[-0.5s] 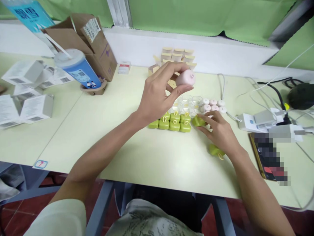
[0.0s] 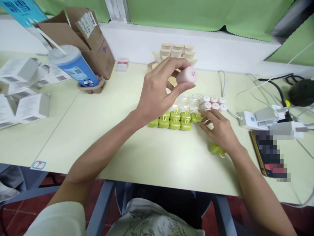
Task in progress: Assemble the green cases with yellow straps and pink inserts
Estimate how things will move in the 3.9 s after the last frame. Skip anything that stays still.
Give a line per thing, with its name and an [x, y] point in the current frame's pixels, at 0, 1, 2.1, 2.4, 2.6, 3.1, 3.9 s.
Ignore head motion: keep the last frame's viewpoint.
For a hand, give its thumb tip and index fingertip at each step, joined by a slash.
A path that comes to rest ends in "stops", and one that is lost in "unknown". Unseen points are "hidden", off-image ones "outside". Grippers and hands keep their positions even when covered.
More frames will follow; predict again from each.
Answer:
pink insert: [186, 76] [189, 83] [225, 116] stops
green case: [216, 149] [216, 149] [216, 149] [216, 149] [216, 149] [208, 142] [181, 142]
left hand: [198, 84]/[191, 73] [196, 91]/[190, 79] [143, 109]/[144, 111] [146, 111]/[146, 114] [147, 111]/[147, 114] [168, 138]/[170, 131] [175, 147]/[177, 143]
right hand: [201, 122]/[197, 112] [217, 119]/[223, 114] [224, 119]/[226, 115] [222, 119]/[225, 113] [226, 120]/[228, 112] [202, 150]/[200, 143] [178, 144]/[173, 140]

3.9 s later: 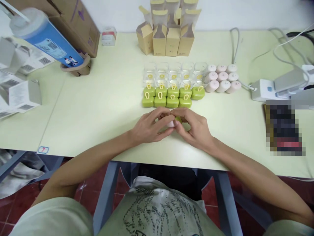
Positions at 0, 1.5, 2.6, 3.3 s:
green case: [178, 120] [198, 103] stops
pink insert: [171, 124] [164, 118] stops
left hand: [172, 126]/[174, 121] [167, 120]/[166, 114] [166, 119]/[167, 113] [164, 116]/[164, 110]
right hand: [174, 122]/[168, 118] [201, 107]/[196, 100] [201, 107]/[198, 101] [207, 96]/[204, 87]

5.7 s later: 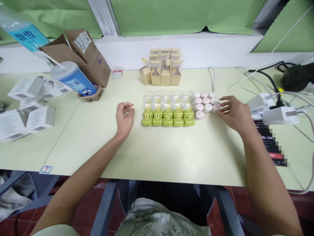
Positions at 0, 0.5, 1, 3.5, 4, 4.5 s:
blue drink cup with straw and holder: [76, 80] [76, 80] [76, 80] [167, 222] [171, 218] [165, 210]
right hand: [216, 112]/[217, 102] [215, 113]/[216, 97] [222, 101]/[223, 94] [208, 102]/[207, 105] stops

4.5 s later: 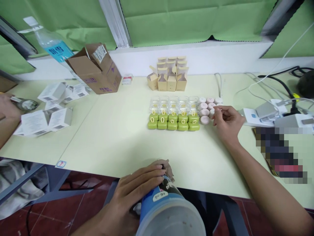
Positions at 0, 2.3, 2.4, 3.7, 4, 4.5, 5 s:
blue drink cup with straw and holder: [166, 210] [89, 86] stops
green case: [152, 125] [152, 125] [152, 125] [153, 125] [150, 134] [168, 139] [172, 138]
yellow strap: [152, 120] [152, 120] [152, 120] [152, 120] [158, 126] [172, 137] [175, 136]
left hand: [161, 217]/[163, 180] [99, 94]/[89, 93] [114, 97]/[108, 97] [153, 122]/[153, 119] [158, 137]/[151, 132] [175, 153]/[174, 135] [168, 143]/[174, 138]
right hand: [215, 108]/[213, 109] [221, 105]/[215, 111] [225, 106]/[218, 116] [207, 118]/[203, 117] [200, 125]/[194, 127] [170, 141]/[170, 139] [181, 135]/[179, 135]

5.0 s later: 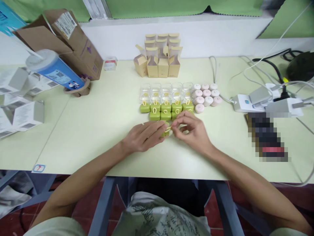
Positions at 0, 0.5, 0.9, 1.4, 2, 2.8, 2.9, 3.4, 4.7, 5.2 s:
green case: [166, 132] [140, 126] [141, 129] stops
green case: [145, 108] [145, 108] [145, 109] [141, 115] [163, 133] [170, 136] [170, 136] [169, 137] [141, 112] [143, 109]
yellow strap: [169, 129] [210, 124] stops
yellow strap: [144, 104] [144, 104] [145, 104] [153, 112] [169, 127] hidden hidden hidden [204, 101] [205, 100]
left hand: [162, 137]/[168, 131] [144, 130]/[145, 121] [144, 115]/[145, 108] [140, 120]/[142, 114] [167, 138]/[168, 130] [165, 140]/[171, 139] [165, 139]/[171, 139] [165, 140]/[169, 141] [144, 117]/[143, 107] [144, 113]/[143, 107]
right hand: [175, 127]/[174, 127] [211, 116]/[214, 117] [201, 104]/[208, 106] [184, 120]/[188, 122] [167, 134]/[166, 132] [168, 138]/[167, 138] [168, 138]/[168, 138] [168, 140]/[167, 139] [204, 102]/[200, 99] [205, 103]/[201, 99]

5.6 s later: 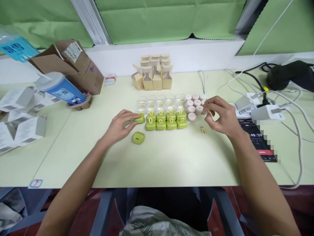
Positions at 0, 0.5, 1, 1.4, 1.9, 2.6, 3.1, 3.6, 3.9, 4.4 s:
green case: [138, 138] [139, 138] [140, 128] stops
yellow strap: [206, 112] hidden hidden hidden hidden [201, 126] stops
green case: [151, 125] [151, 125] [151, 125] [151, 125] [152, 126] [159, 156] [167, 133] [167, 136] [167, 137] [166, 138]
green case: [151, 117] [151, 117] [151, 117] [151, 117] [153, 117] [152, 145] [157, 149] [159, 151] stops
left hand: [139, 122]/[141, 117] [142, 140]/[139, 131] [140, 132]/[139, 126] [142, 128]/[139, 119] [151, 131]/[153, 118] [153, 155]/[160, 149] [163, 160]/[164, 144] [159, 165]/[167, 146] stops
right hand: [207, 115]/[203, 115] [203, 121]/[202, 125] [201, 120]/[198, 122] [199, 120]/[197, 123] [198, 120]/[195, 123] [158, 166]/[158, 150] [168, 140]/[169, 128] [169, 139]/[166, 139] [168, 140]/[167, 140] [168, 141]/[169, 139]

